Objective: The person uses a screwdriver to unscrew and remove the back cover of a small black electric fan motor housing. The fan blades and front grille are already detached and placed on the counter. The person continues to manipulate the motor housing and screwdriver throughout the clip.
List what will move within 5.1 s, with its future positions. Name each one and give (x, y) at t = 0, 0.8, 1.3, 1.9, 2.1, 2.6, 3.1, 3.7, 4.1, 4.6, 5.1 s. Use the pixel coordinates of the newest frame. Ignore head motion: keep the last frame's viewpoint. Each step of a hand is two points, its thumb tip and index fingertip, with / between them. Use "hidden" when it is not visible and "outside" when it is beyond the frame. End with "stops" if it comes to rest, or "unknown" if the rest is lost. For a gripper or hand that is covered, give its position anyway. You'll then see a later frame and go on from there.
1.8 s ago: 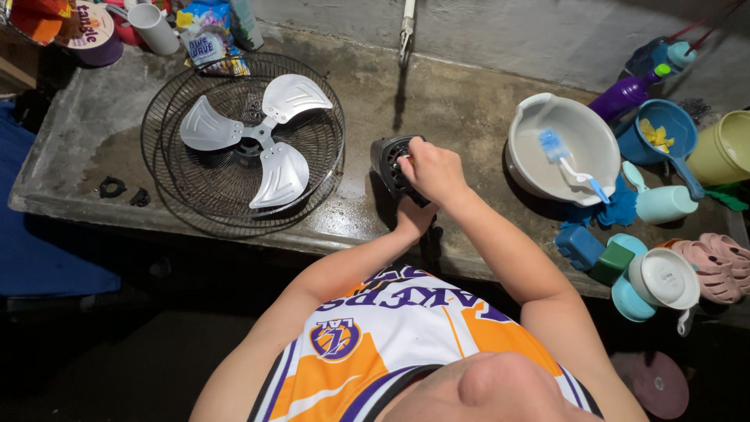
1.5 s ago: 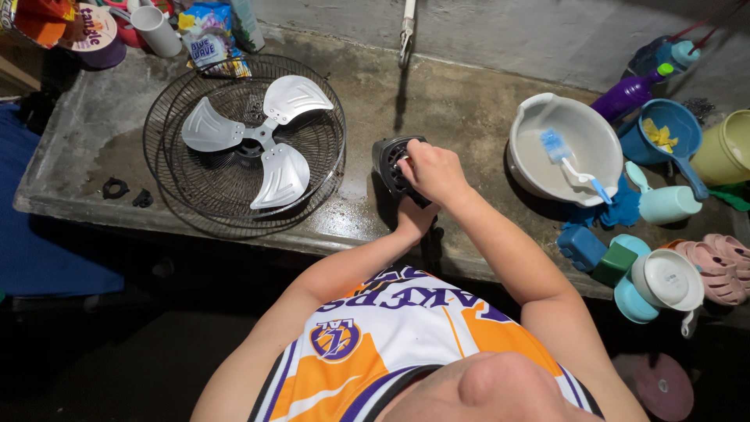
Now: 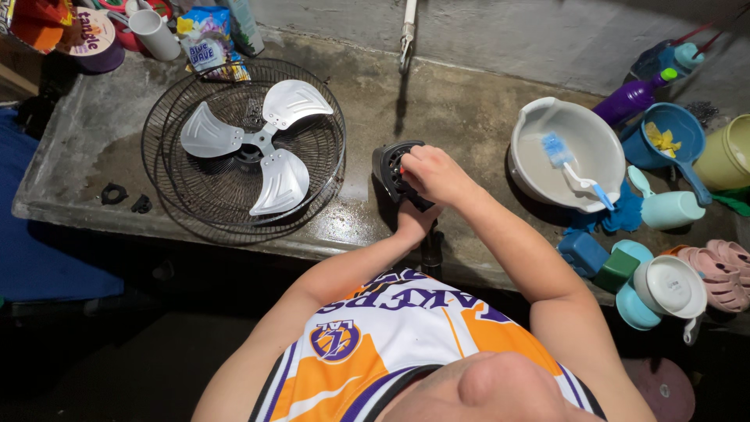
black fan motor housing: (396, 171) (398, 171) (398, 168) (396, 166) (396, 169) (396, 170) (397, 170) (399, 174) (405, 174) stops
red and yellow screwdriver: (404, 171) (406, 166) (407, 163) (407, 165) (406, 166) (406, 168) (413, 165) (422, 162) (429, 160) (440, 157) (440, 171)
right hand: (408, 178)/(412, 170) (425, 180)/(416, 179) (407, 168)/(416, 154) (406, 161)/(416, 155) (407, 165)/(416, 158) (410, 176)/(417, 168) (401, 162)/(415, 157) (408, 181)/(409, 176) (424, 165)/(425, 156) (424, 162)/(421, 146) (438, 173)/(430, 176)

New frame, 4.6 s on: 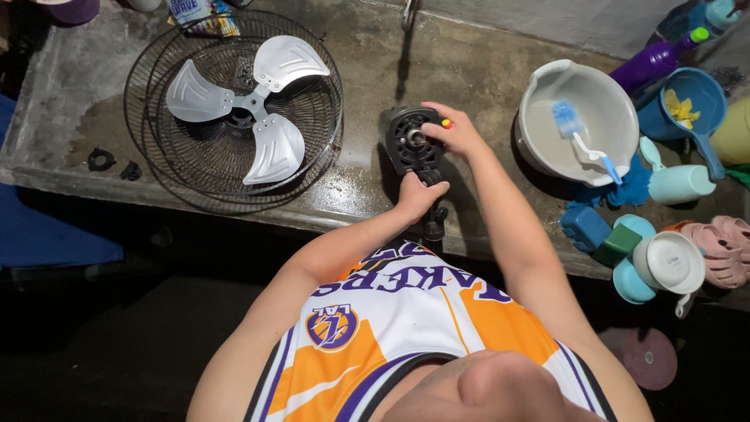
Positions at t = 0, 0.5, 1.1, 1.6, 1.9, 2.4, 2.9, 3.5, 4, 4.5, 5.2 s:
red and yellow screwdriver: (445, 123) (444, 139) (461, 150) (469, 153) (479, 164) (472, 151) (469, 152) (470, 137) stops
left hand: (447, 183)/(436, 176) (445, 188)/(441, 178) (415, 154)/(444, 168) (403, 155)/(437, 172) (405, 154)/(434, 172) (413, 158)/(438, 175) stops
right hand: (428, 129)/(425, 111) (443, 140)/(433, 144) (449, 140)/(445, 139) (452, 149)/(457, 149) (477, 148)/(476, 152) (478, 148)/(483, 147) (473, 148)/(480, 148) (471, 125)/(482, 134) (467, 130)/(471, 140) (473, 128)/(473, 134) (470, 141)/(475, 136)

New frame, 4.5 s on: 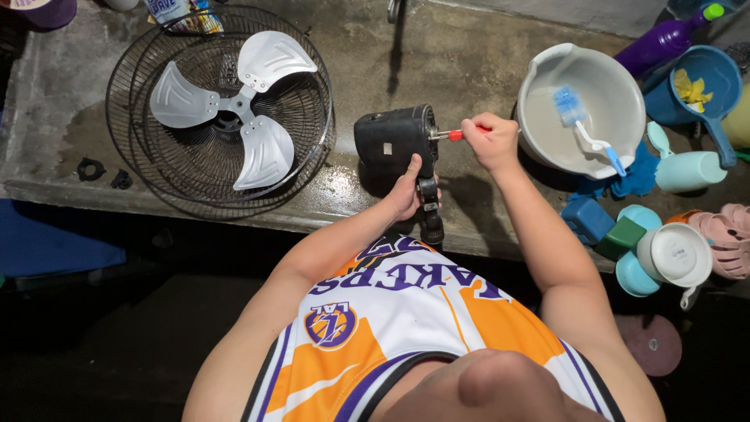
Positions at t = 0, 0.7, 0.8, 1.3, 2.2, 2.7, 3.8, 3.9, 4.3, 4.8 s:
right hand: (466, 122)/(467, 128) (463, 136)/(468, 131) (468, 129)/(473, 122) (484, 114)/(490, 109) (477, 104)/(473, 125) (465, 114)/(472, 125) (459, 122)/(469, 127) (457, 121)/(468, 125) (469, 102)/(470, 106) (460, 113)/(460, 123)

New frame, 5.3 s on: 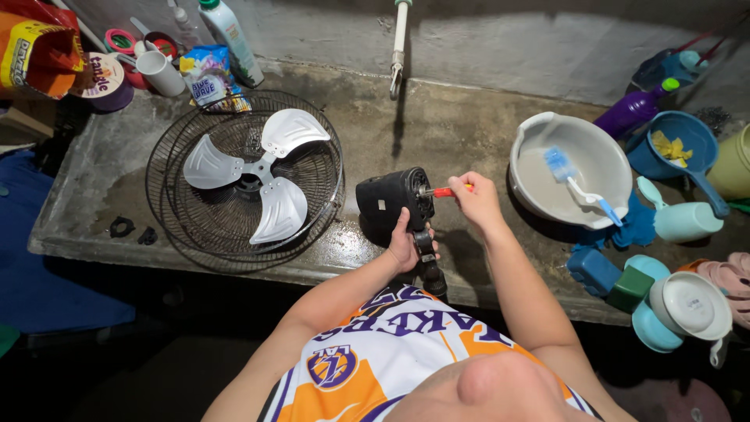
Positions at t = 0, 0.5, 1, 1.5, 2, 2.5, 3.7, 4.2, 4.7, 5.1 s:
right hand: (450, 181)/(453, 190) (445, 182)/(453, 190) (447, 185)/(454, 189) (443, 186)/(449, 184) (446, 192)/(450, 186) (446, 196)/(449, 189) (451, 168)/(459, 185) (443, 171)/(449, 179) (438, 181)/(444, 184) (441, 191)/(444, 186)

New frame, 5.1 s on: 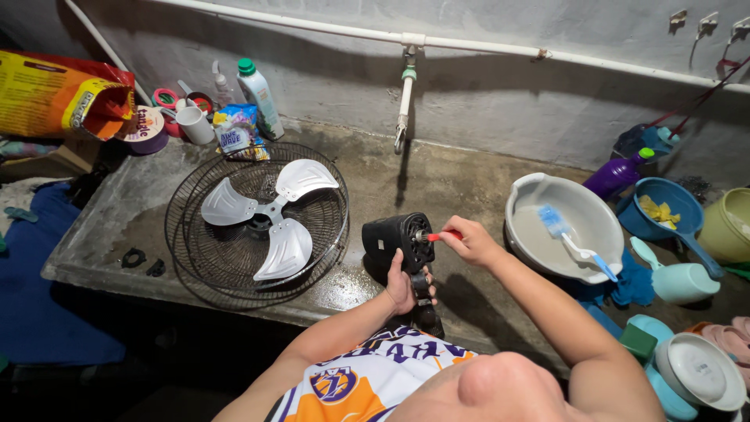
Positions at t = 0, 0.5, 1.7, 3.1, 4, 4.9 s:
right hand: (442, 236)/(445, 232) (442, 247)/(448, 241) (440, 222)/(442, 232) (436, 238)/(440, 236) (445, 218)/(446, 235) (434, 239)/(440, 233)

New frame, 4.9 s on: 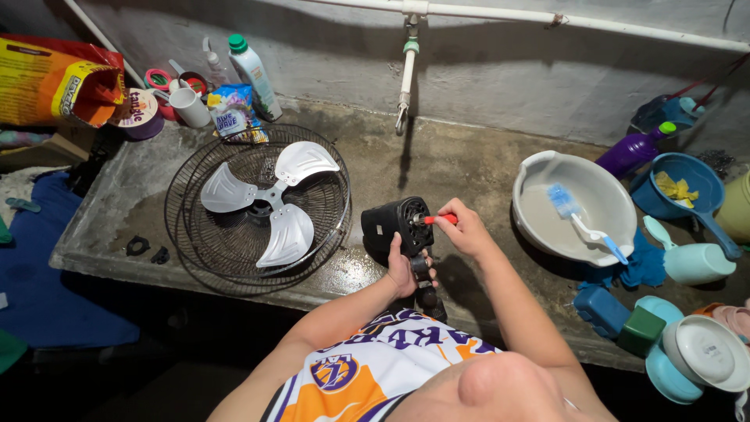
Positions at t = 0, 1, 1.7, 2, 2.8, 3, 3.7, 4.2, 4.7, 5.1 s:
right hand: (437, 220)/(443, 214) (442, 208)/(450, 220) (435, 215)/(444, 215) (434, 218)/(441, 214) (446, 208)/(453, 222) (443, 208)/(452, 221) (435, 209)/(447, 215) (435, 216)/(444, 215) (435, 220)/(441, 212) (433, 214)/(450, 202)

